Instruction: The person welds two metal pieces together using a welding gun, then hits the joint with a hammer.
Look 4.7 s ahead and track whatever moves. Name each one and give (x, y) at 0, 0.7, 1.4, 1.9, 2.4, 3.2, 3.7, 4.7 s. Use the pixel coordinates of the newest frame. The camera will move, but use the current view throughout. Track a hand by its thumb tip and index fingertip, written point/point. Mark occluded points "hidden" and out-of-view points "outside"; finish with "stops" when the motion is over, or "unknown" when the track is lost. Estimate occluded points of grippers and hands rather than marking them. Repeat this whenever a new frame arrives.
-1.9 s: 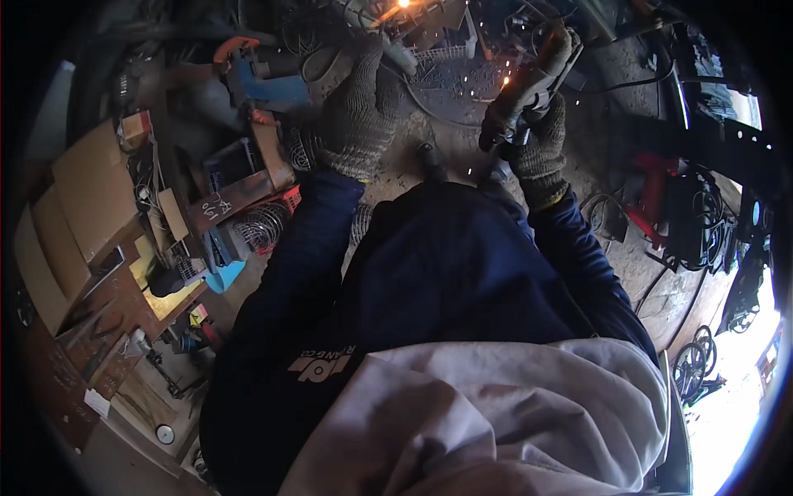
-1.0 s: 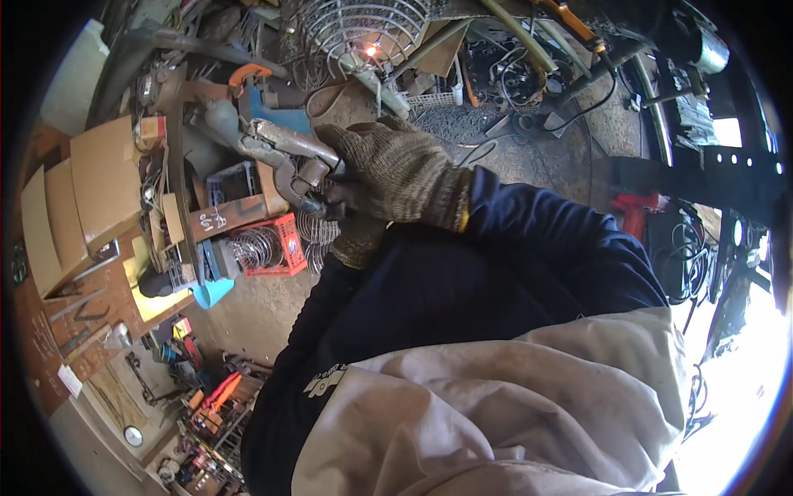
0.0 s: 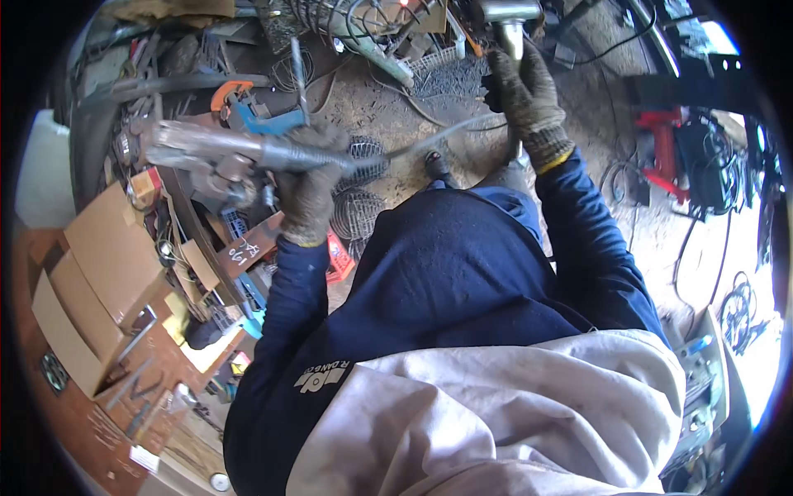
welding electrode holder: (242, 151) (228, 13) (233, 12) (236, 10) (233, 12) (233, 12) (237, 12) (270, 158)
metal-handled hammer: (512, 52) (465, 53) (473, 56) (477, 57) (469, 52) (473, 53) (501, 105) (554, 170)
thin metal rod: (300, 81) outside outside outside outside outside outside (309, 111)
left hand: (343, 153)/(323, 131) (307, 36)/(304, 3) (305, 36)/(297, 4) (306, 36)/(299, 2) (306, 35)/(299, 2) (308, 39)/(297, 17) (304, 38)/(296, 9) (340, 163)/(329, 147)
right hand: (494, 56)/(500, 37) (452, 70)/(465, 48) (452, 72)/(464, 54) (451, 72)/(464, 55) (450, 67)/(462, 53) (452, 67)/(465, 51) (488, 106)/(494, 101) (544, 146)/(542, 148)

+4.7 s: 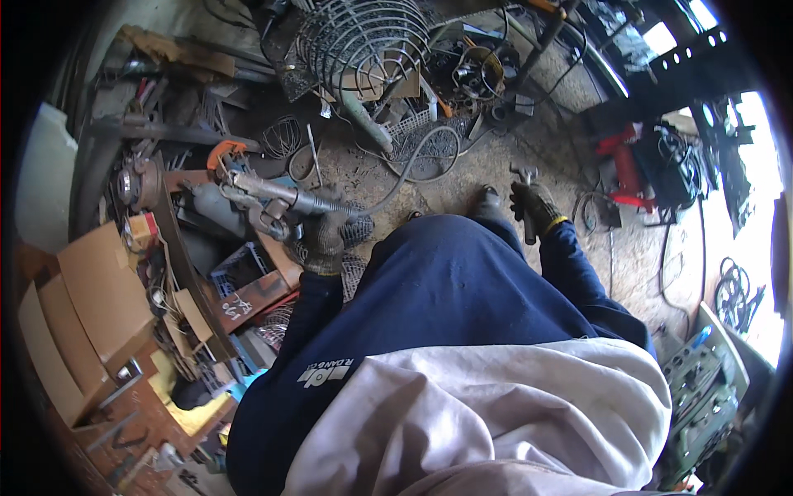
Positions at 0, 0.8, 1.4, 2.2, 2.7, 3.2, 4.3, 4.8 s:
welding electrode holder: (279, 198) (347, 251) (341, 186) (367, 156) (349, 161) (347, 166) (268, 158) (251, 123)
metal-handled hammer: (527, 198) (459, 1) (462, 16) stops
thin metal rod: (315, 157) (366, 198) hidden hidden hidden hidden (333, 110) (320, 92)
left hand: (341, 206)/(331, 191) (420, 238)/(411, 232) (418, 207)/(403, 188) (404, 213)/(402, 189) (394, 214)/(394, 193) (393, 218)/(388, 201) (354, 174)/(344, 154) (319, 155)/(317, 137)
right hand: (515, 181)/(514, 185) (446, 10)/(448, 3) (487, 130)/(480, 109) (391, 183)/(392, 172) (365, 209)/(364, 177) (369, 211)/(357, 180) (426, 124)/(430, 123) (408, 141)/(412, 135)

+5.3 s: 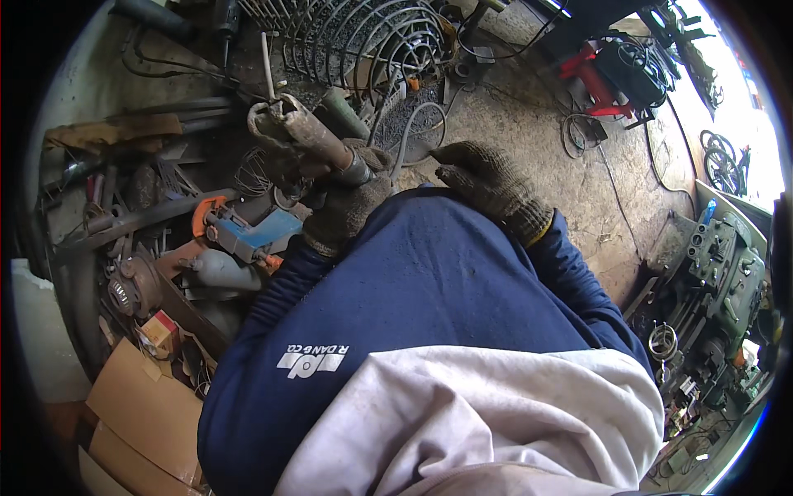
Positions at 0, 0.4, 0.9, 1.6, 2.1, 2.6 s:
welding electrode holder: (310, 139) (325, 175) (335, 199) (404, 155) (476, 151) (579, 126)
thin metal rod: (378, 118) (395, 137) (393, 159) hidden hidden (346, 113)
left hand: (386, 189)/(387, 175) (405, 222)/(409, 210) (414, 231)/(408, 215) (457, 205)/(453, 184) (497, 193)/(481, 152) (350, 166)/(339, 132)
right hand: (445, 174)/(440, 160) (475, 184)/(468, 173) (490, 190)/(483, 182) (486, 211)/(470, 172) (482, 200)/(472, 165) (577, 145)/(560, 125)

